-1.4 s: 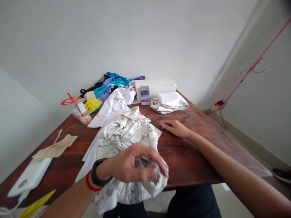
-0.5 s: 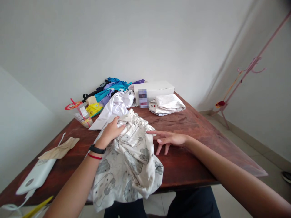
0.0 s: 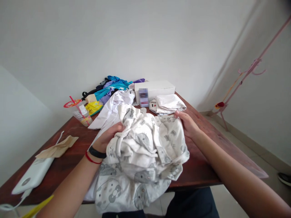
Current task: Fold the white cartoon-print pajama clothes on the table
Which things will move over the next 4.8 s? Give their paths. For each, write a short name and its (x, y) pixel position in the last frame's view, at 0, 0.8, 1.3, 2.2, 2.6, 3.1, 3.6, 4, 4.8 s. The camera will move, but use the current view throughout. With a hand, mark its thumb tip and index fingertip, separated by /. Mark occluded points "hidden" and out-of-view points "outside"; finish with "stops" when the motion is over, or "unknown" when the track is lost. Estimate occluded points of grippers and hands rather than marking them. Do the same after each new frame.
left hand: (127, 128)/(130, 129) (122, 122)/(117, 112) (137, 133)/(138, 128) (134, 130)/(135, 132) (122, 118)/(120, 123) (83, 110)/(87, 105) (137, 133)/(140, 131) stops
right hand: (174, 111)/(170, 118) (170, 119)/(172, 121) (164, 123)/(165, 124) (161, 135)/(162, 136) (167, 120)/(167, 122) (160, 132)/(158, 128) (162, 128)/(160, 121) (163, 128)/(162, 117) (163, 127)/(166, 129)

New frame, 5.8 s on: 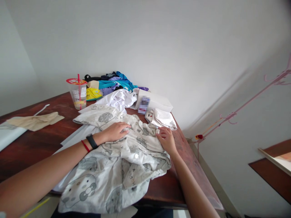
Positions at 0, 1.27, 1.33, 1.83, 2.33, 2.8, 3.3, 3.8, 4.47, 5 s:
left hand: (128, 131)/(132, 128) (130, 131)/(131, 132) (129, 131)/(131, 132) (130, 131)/(131, 132) (130, 131)/(131, 132) (126, 125)/(127, 125) (131, 129)/(132, 120) unknown
right hand: (156, 134)/(157, 129) (157, 132)/(160, 127) (156, 133)/(159, 127) (155, 133)/(158, 127) (153, 137)/(155, 126) (155, 151)/(150, 148) (155, 159)/(150, 158) (155, 159)/(155, 157) (159, 140)/(157, 134) (153, 144)/(153, 134)

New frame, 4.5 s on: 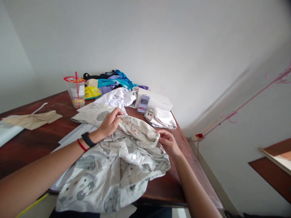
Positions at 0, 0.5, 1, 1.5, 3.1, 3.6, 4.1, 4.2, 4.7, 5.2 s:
left hand: (120, 117)/(123, 116) (121, 119)/(125, 125) (130, 123)/(133, 112) (123, 120)/(133, 113) (137, 135)/(139, 131) (135, 129)/(133, 127) (128, 114)/(130, 111) (125, 111)/(128, 107) (120, 107)/(125, 103) (131, 123)/(127, 108)
right hand: (158, 139)/(156, 133) (152, 143)/(152, 133) (154, 137)/(153, 127) (157, 130)/(157, 126) (145, 150)/(143, 138) (162, 130)/(161, 131) unknown

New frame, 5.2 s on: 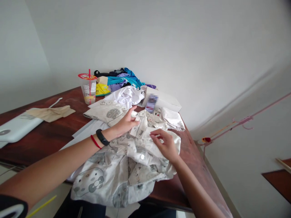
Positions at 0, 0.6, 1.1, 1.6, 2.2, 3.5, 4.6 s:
white cartoon-print pajama shirt: (132, 153) (124, 155) (136, 152) (136, 151) (136, 149) (143, 162) (136, 155)
left hand: (140, 122)/(136, 107) (142, 151)/(156, 121) (146, 161)/(149, 156) (125, 184)/(130, 180) (100, 200)/(108, 204) (72, 191)/(82, 175) unknown
right hand: (152, 136)/(150, 136) (160, 133)/(158, 137) unknown

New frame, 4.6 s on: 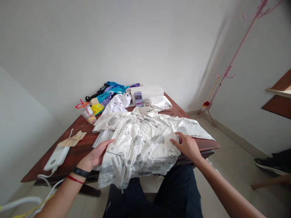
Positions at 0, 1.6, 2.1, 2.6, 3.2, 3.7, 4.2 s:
white cartoon-print pajama shirt: (141, 140) (140, 142) (141, 146) (140, 144) (144, 145) (144, 146) (142, 146)
right hand: (172, 139)/(175, 134) (180, 136)/(182, 138) (180, 135)/(181, 138) (179, 136)/(180, 137) (191, 137)/(198, 128) (201, 127)/(205, 127) (191, 121)/(193, 111)

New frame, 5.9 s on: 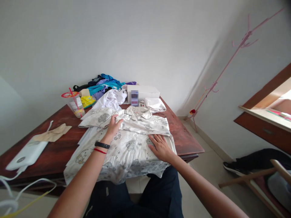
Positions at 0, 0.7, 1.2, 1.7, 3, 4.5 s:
right hand: (150, 145)/(149, 135) (150, 144)/(152, 135) (150, 144)/(151, 135) (150, 144)/(151, 135) (148, 138)/(151, 135) (156, 131)/(155, 123)

